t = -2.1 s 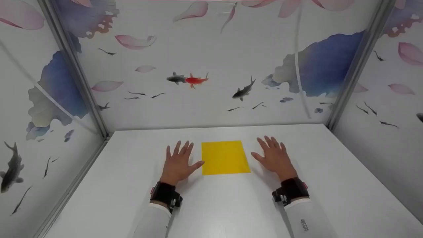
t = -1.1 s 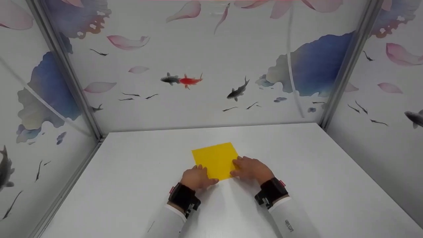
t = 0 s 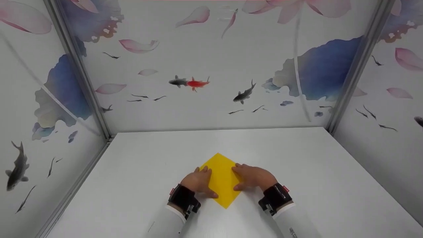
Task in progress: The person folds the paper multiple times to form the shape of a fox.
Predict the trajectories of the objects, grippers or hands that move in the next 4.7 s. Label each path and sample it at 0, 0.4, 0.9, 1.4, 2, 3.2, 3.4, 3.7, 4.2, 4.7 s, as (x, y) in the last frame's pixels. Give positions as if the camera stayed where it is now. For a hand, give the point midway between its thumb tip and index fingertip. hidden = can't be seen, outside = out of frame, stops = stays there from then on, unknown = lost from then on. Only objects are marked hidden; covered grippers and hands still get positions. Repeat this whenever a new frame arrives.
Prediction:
yellow origami paper: (222, 178) (224, 185) (227, 190) (226, 190) (227, 190) (227, 188) (228, 189) (227, 187) (229, 184) (230, 186)
left hand: (217, 183) (220, 190) (222, 194) (222, 195) (223, 189) (225, 163) (227, 164) (227, 166) (227, 185) (222, 188)
right hand: (236, 179) (239, 184) (242, 189) (246, 203) (248, 207) (248, 205) (247, 204) (245, 200) (243, 193) (247, 192)

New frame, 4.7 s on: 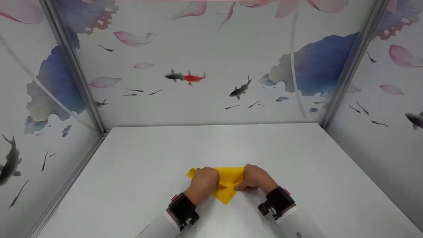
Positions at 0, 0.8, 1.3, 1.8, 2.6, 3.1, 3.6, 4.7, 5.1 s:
left hand: (218, 182) (220, 188) (219, 191) (221, 193) (223, 198) (224, 193) (229, 183) stops

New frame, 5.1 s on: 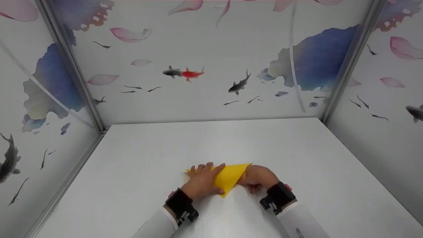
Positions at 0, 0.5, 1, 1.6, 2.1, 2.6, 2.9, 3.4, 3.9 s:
left hand: (228, 178) (228, 178) (225, 184) (226, 190) stops
right hand: (243, 184) (243, 184) (244, 184) (248, 188) (232, 170) (227, 171) stops

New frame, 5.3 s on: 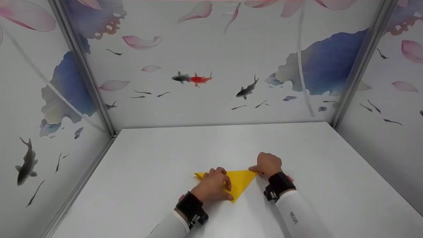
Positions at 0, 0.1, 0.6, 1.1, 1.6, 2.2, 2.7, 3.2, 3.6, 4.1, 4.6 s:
left hand: (235, 195) (235, 195) (234, 195) (235, 195) (235, 195) (235, 195) (230, 181) (231, 171) (230, 173) (224, 174) (222, 174)
right hand: (258, 172) (261, 172) (266, 173) (270, 172) (248, 176) (241, 184) stops

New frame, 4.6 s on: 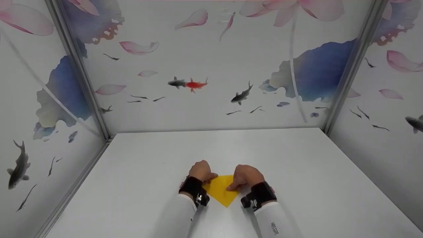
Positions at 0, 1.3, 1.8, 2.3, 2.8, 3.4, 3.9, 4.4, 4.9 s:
yellow origami paper: (224, 186) (223, 186) (224, 186) (224, 187) (224, 187) (224, 186) (224, 186) (224, 184) (213, 158)
left hand: (217, 178) (206, 177) (196, 179) (191, 179) (188, 179) (213, 171) (220, 177) (219, 176) (211, 155)
right hand: (235, 189) (235, 188) (236, 189) (236, 188) (236, 189) (236, 189) (235, 188) (235, 186) (221, 154)

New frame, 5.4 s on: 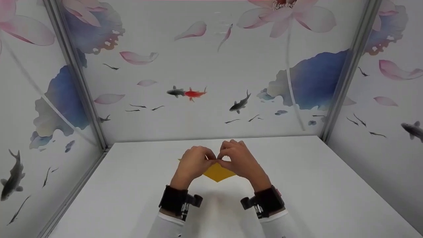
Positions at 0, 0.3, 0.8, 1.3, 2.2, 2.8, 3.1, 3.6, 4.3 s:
yellow origami paper: (217, 169) (217, 174) (214, 175) (210, 175) (202, 174) (214, 175) (216, 174) (224, 176) (232, 174)
left hand: (219, 161) (218, 162) (215, 164) (209, 165) (203, 165) (216, 165) (220, 163) (207, 167) (192, 166)
right hand: (220, 162) (220, 164) (225, 166) (236, 164) (251, 159) (219, 165) (221, 165) (227, 167) (237, 165)

